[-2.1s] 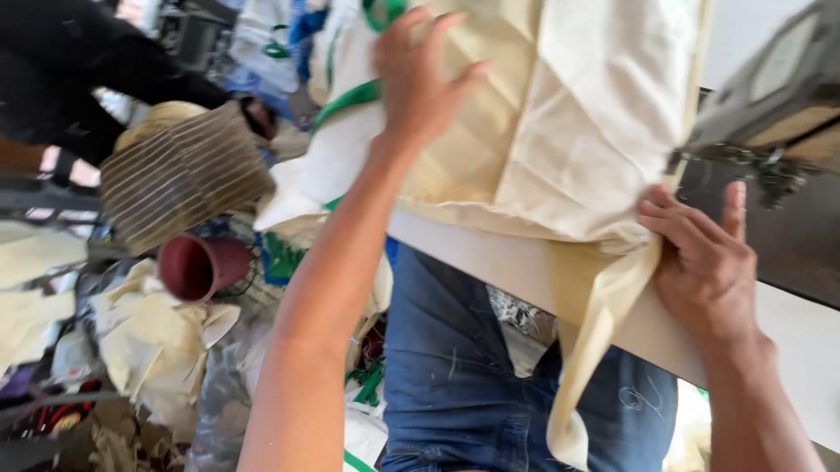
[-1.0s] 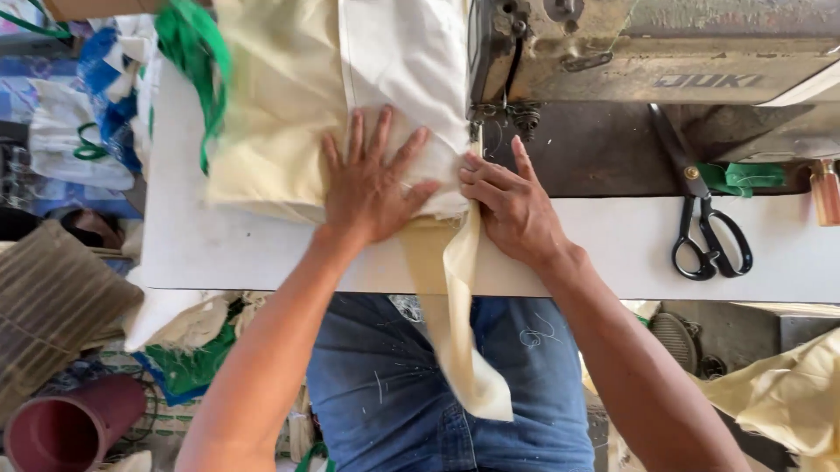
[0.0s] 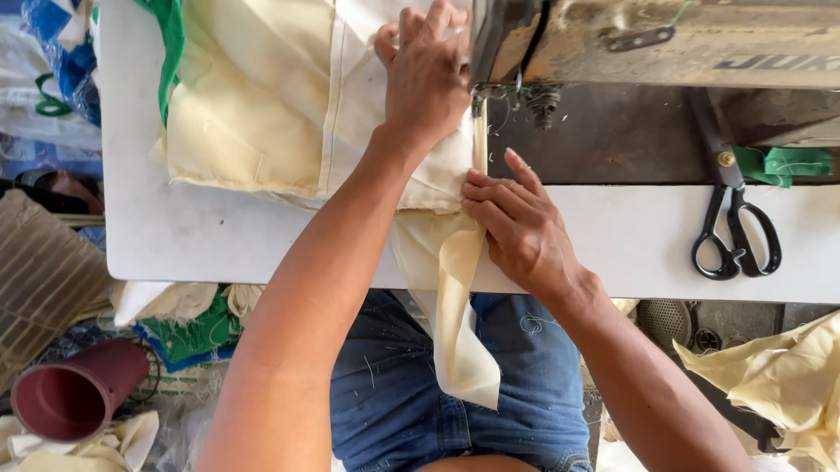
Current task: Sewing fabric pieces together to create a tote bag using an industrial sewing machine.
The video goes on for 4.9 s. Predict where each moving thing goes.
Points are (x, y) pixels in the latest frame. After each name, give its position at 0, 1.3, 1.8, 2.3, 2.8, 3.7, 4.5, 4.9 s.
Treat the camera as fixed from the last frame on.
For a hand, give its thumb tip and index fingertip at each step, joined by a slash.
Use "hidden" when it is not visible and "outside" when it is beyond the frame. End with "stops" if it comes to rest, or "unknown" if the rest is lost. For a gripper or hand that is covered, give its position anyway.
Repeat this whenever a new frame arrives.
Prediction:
cream and white tote bag with green handles: (331, 66) (324, 18) (322, 35) (318, 45) (321, 49) (318, 36) (316, 48) (316, 57)
left hand: (453, 69)/(465, 73) outside (457, 152)/(464, 141) (456, 142)/(464, 138) (438, 224)/(425, 201) (464, 168)/(467, 152) (381, 189)/(373, 170) (444, 160)/(460, 139)
right hand: (474, 208)/(467, 208) (469, 141)/(462, 145) (480, 208)/(461, 200) (479, 218)/(461, 210) (481, 249)/(517, 213) (483, 166)/(490, 150) (482, 169)/(482, 150) (477, 172)/(474, 152)

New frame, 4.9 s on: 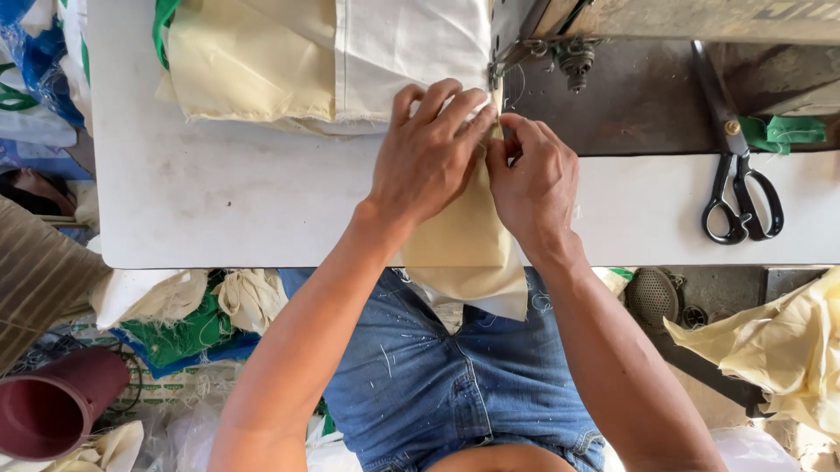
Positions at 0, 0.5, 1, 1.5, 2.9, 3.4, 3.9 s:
cream and white tote bag with green handles: (339, 18) (341, 12) (345, 21) outside outside outside outside
left hand: (469, 127)/(486, 105) (477, 118)/(492, 113) (486, 121)/(483, 109) (480, 86)/(485, 81) (474, 85)/(486, 76) (441, 87)/(441, 29) (256, 74)/(266, 52)
right hand: (501, 140)/(496, 120) (497, 143)/(495, 120) (489, 139)/(499, 123) (465, 130)/(494, 87) (550, 170)/(561, 109) unknown

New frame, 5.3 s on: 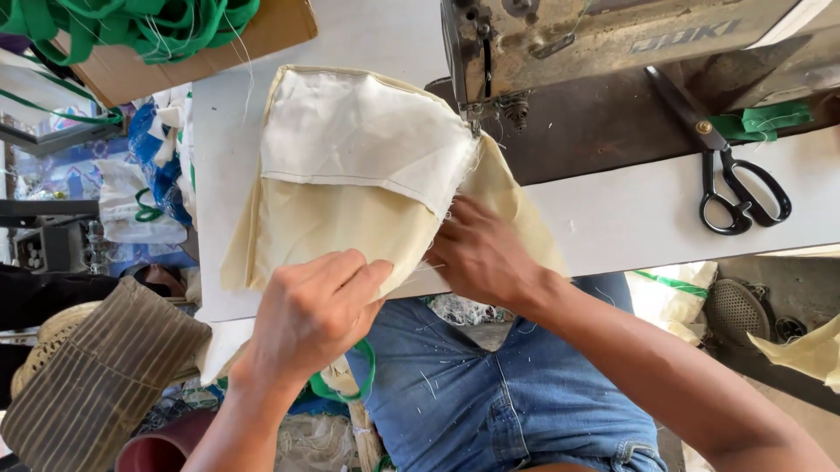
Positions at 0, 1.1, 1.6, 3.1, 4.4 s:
cream and white tote bag with green handles: (352, 186) (366, 255) (376, 263) stops
left hand: (369, 265)/(381, 276) (471, 365)/(469, 370) (487, 379)/(494, 387) (516, 465)/(495, 458) (514, 352)/(514, 388)
right hand: (420, 253)/(433, 258) (503, 315)/(514, 329) (494, 372)/(504, 397) (513, 387)/(513, 414) (519, 377)/(521, 407)

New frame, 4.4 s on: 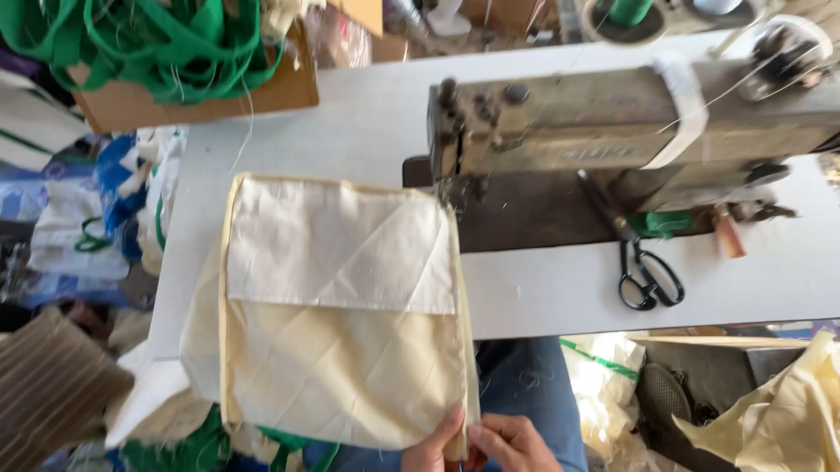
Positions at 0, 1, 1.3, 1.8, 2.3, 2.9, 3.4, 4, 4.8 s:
left hand: (464, 405)/(461, 443) (460, 402)/(449, 380) (459, 400)/(450, 382) (463, 399)/(464, 401) (459, 409)/(451, 402) (450, 420)/(438, 403) (452, 419)/(433, 393) (454, 412)/(459, 431) (461, 406)/(462, 418)
right hand: (467, 426)/(467, 459) (470, 438)/(490, 467) (473, 434)/(478, 460) (467, 428)/(480, 461) (461, 432)/(487, 463) (453, 214)/(455, 233) (453, 231)/(459, 238) (445, 264)/(447, 259) (433, 240)/(440, 223)

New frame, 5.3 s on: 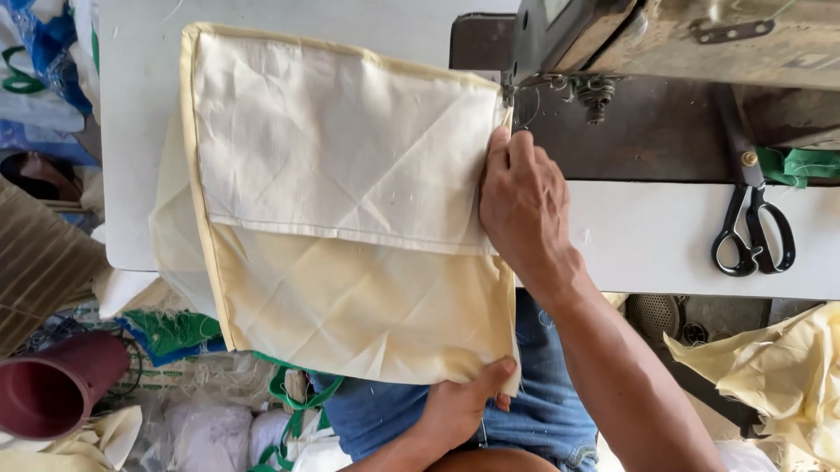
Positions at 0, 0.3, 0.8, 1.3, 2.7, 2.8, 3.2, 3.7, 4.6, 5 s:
cream and white tote bag with green handles: (352, 240) (347, 237) (348, 235) (350, 229) (367, 232) (365, 231) (360, 233) (358, 230) stops
left hand: (510, 363)/(507, 389) (505, 358)/(499, 395) (499, 355)/(495, 375) (503, 350)/(496, 378) (466, 378)/(442, 360) (460, 380)/(442, 365) (498, 364)/(493, 361) (504, 361)/(503, 365) (524, 366)/(513, 368) (518, 362)/(511, 369)
right hand: (495, 150)/(507, 127) (495, 147)/(500, 128) (497, 165)/(496, 123) (502, 188)/(513, 146) (509, 384)/(511, 420) (504, 385)/(505, 426) (502, 381)/(504, 419) (523, 381)/(510, 408) (516, 365)/(505, 387) (523, 369)/(510, 389)

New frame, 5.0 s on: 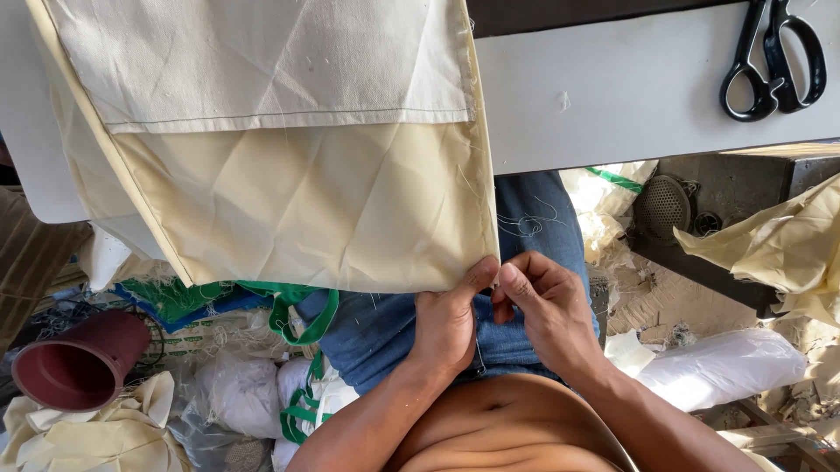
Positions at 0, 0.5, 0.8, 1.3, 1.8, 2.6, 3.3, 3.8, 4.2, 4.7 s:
cream and white tote bag with green handles: (291, 125) (291, 124) (292, 123) (290, 124) (291, 120) (268, 126) (273, 116) (264, 119) (270, 116) (289, 124)
left hand: (498, 256)/(492, 267) (507, 260)/(503, 267) (492, 252)/(484, 254) (503, 258)/(488, 251) (500, 244)/(461, 226) (479, 272)/(465, 256) (474, 278)/(467, 283) (474, 279)/(464, 260) (473, 284)/(453, 246) (490, 265)/(459, 224)
right hand: (503, 262)/(493, 287) (507, 259)/(487, 289) (495, 267)/(495, 284) (499, 272)/(502, 290) (498, 269)/(497, 288) (503, 300)/(510, 306) (493, 119)/(465, 96) (455, 227)/(434, 215) (454, 77)/(430, 66) (470, 89)/(449, 72)

